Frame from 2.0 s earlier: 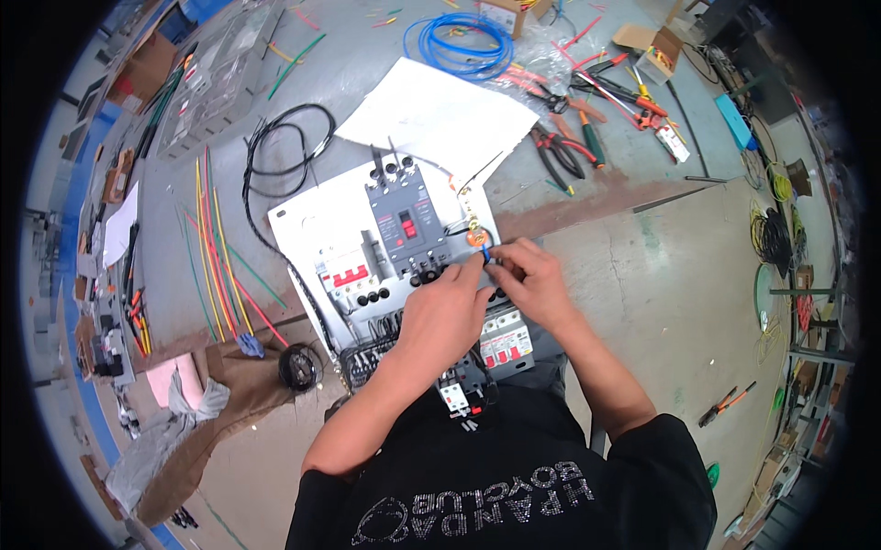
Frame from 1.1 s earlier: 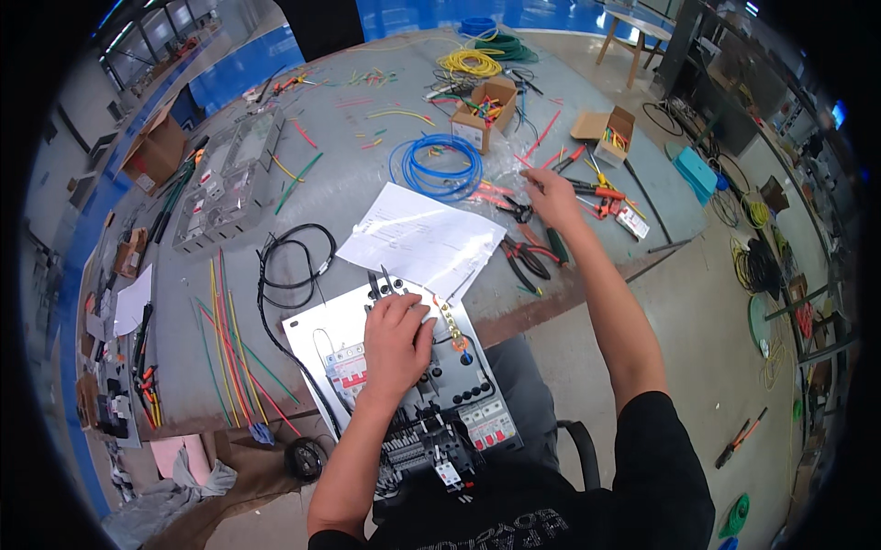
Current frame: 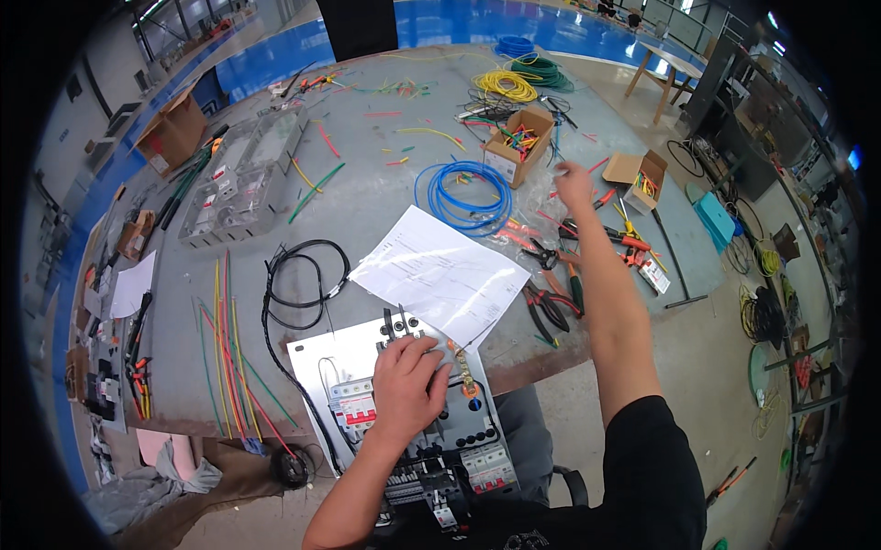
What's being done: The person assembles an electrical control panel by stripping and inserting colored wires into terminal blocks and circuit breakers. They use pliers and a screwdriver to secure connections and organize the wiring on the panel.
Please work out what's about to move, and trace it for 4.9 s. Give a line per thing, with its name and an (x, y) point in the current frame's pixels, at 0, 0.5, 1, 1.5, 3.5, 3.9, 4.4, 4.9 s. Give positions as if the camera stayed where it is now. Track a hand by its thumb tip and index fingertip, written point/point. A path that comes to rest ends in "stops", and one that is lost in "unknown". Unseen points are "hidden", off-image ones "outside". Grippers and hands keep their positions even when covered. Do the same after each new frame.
clear plastic bag: (537, 203) (534, 204) (534, 206) (537, 183) (559, 188) stops
right hand: (552, 177)/(557, 168) (555, 189)/(558, 184) (550, 241)/(547, 235) (530, 192)/(531, 188) (552, 188)/(551, 181) stops

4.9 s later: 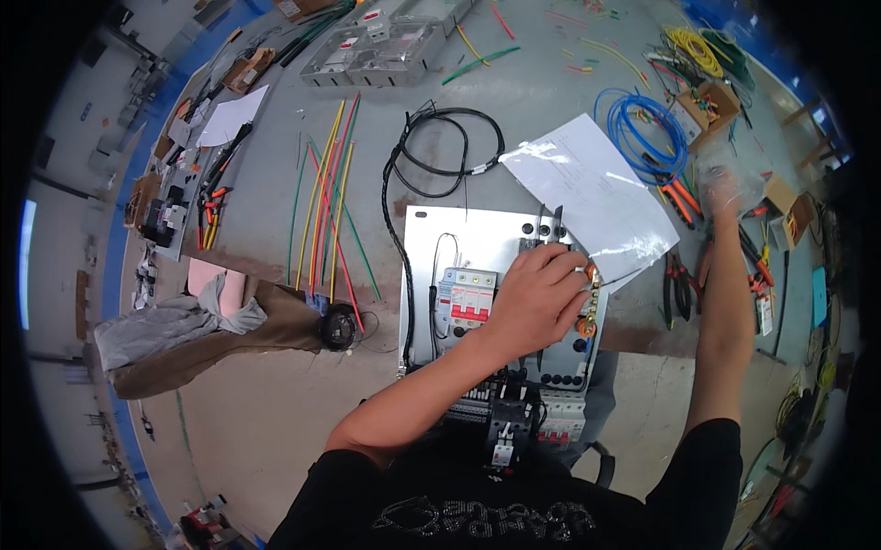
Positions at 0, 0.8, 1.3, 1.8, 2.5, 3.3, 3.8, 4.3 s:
left hand: (582, 295)/(582, 281) (579, 293)/(582, 280) (572, 380)/(585, 355) (568, 376)/(583, 344) (569, 377)/(584, 346) (570, 375)/(584, 344) (570, 376)/(583, 348) (566, 378)/(576, 351)
right hand: (710, 177)/(714, 168) (718, 216)/(715, 214) (594, 334)/(590, 327) (592, 333)/(589, 321) (644, 306)/(648, 294) (606, 336)/(608, 326) (593, 339)/(593, 328) (583, 334)/(597, 334)

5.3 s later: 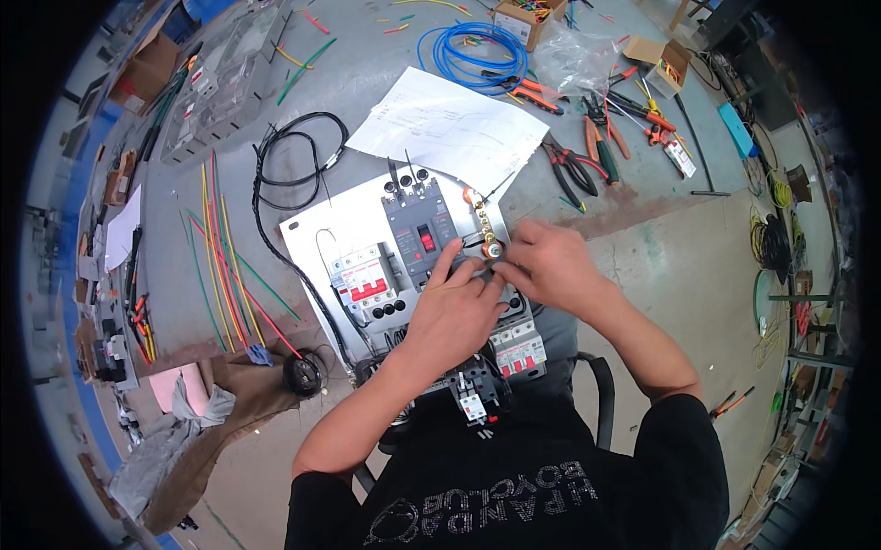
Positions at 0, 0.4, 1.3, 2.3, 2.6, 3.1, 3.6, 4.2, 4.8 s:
black T-handle socket wrench: (702, 158) (702, 158) (707, 168) (646, 240) (548, 298) (510, 314) (480, 331) (477, 320) (474, 341)
left hand: (502, 306)/(498, 278) (491, 271)/(502, 245) (485, 259)/(492, 248) (501, 301)/(501, 276) (492, 296)/(502, 265) stops
right hand: (504, 264)/(517, 257) (672, 151)/(676, 147) (706, 175)/(700, 169) (686, 229)/(682, 190) (628, 272)/(623, 234) (599, 292)/(600, 264) (567, 307)/(571, 281) (552, 291)/(557, 258) (543, 299)/(535, 261)

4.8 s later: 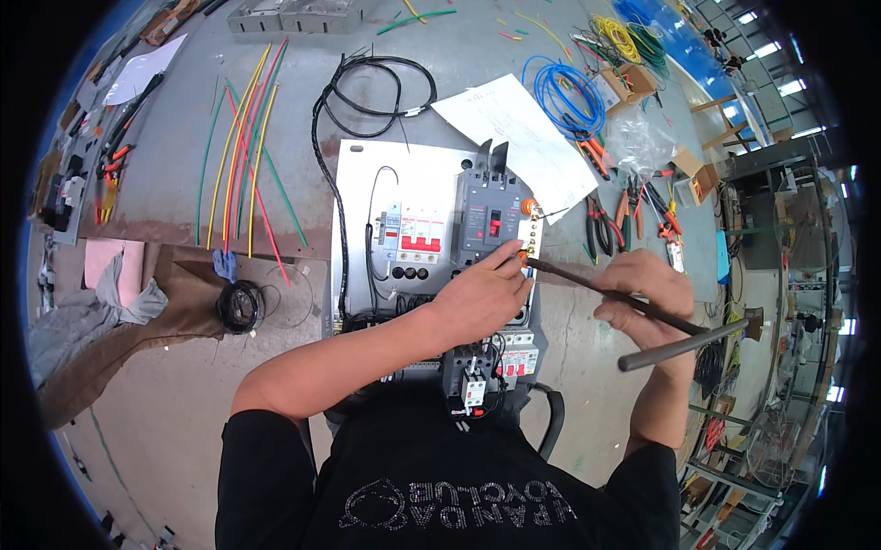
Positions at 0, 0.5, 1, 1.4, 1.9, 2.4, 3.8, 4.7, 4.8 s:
black T-handle socket wrench: (640, 305) (633, 291) (623, 336) (634, 326) (658, 351) (645, 329) (745, 262) (644, 233) (641, 231)
left hand: (507, 298)/(526, 276) (536, 285)/(534, 274) (549, 270)/(538, 262) (545, 270)/(539, 265) (535, 268)/(534, 260) (531, 265)/(534, 259) (509, 281)/(527, 259) (469, 292)/(477, 273) (470, 292)/(478, 272)
right hand: (593, 311)/(606, 279) (612, 296)/(614, 275) (661, 330)/(646, 265) (670, 350)/(642, 280) (627, 377)/(654, 354) (642, 338)/(663, 329) (774, 279)/(753, 279) (643, 238)/(638, 229) (642, 238)/(636, 230)

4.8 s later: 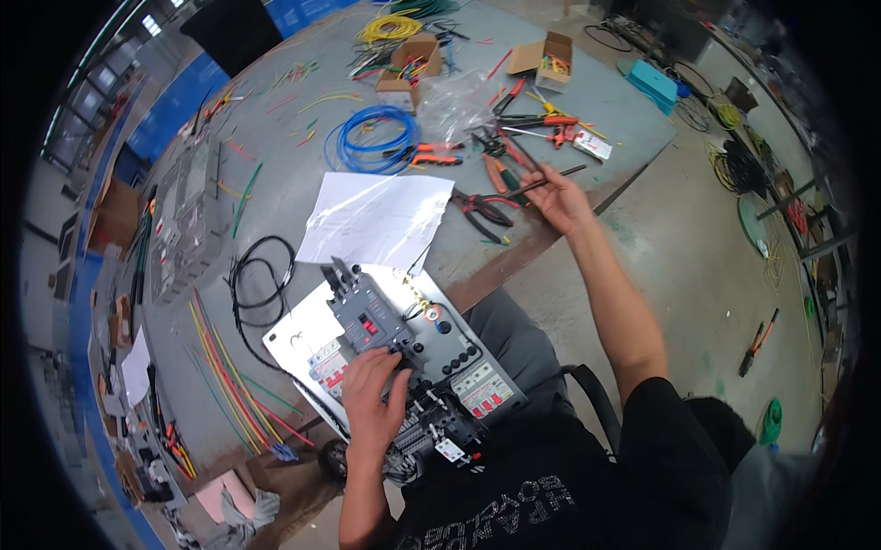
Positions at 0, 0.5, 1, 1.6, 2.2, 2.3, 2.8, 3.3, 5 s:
black T-handle socket wrench: (534, 168) (552, 167) stops
left hand: (405, 374)/(396, 359) (371, 393)/(365, 381) (322, 428)/(319, 420) (340, 432)/(363, 418) (341, 434)/(366, 423) (341, 433)/(366, 423) (343, 434)/(366, 421) (340, 439)/(362, 424) (455, 356)/(440, 340)
right hand: (549, 166)/(538, 165) (563, 168)/(565, 187) (518, 286)/(517, 297) (432, 327)/(446, 292) (439, 317)/(444, 307) (441, 317)/(443, 305) (470, 299)/(471, 302) (477, 315)/(472, 312) (445, 336)/(435, 346)

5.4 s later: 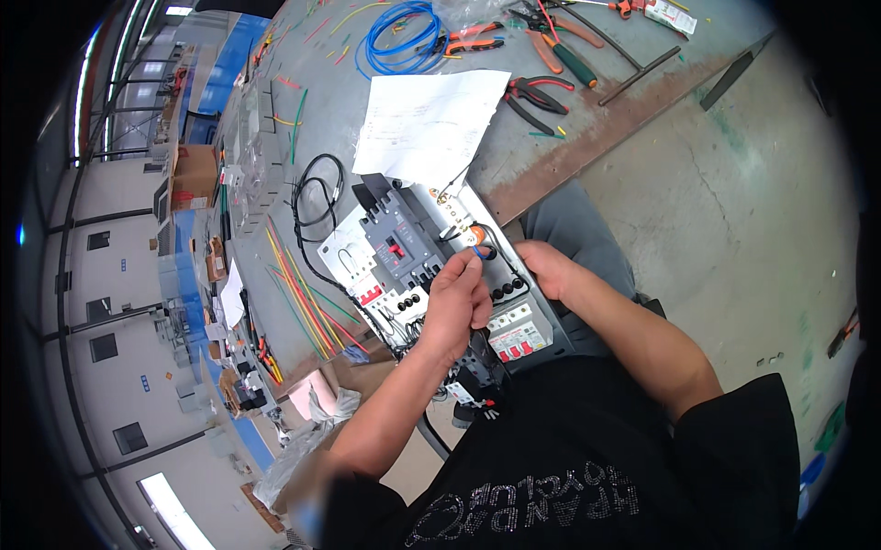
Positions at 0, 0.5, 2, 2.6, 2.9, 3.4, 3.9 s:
left hand: (478, 259)/(490, 254) (471, 254)/(485, 255) (465, 251)/(482, 254) (469, 250)/(489, 250) (460, 265)/(485, 257) (397, 315)/(402, 295) (396, 320)/(393, 302)
right hand: (495, 247)/(487, 258) (489, 240)/(480, 251) (493, 238)/(482, 245) (497, 236)/(482, 246) (506, 235)/(493, 246) (527, 231)/(528, 231) (496, 245)/(513, 245)

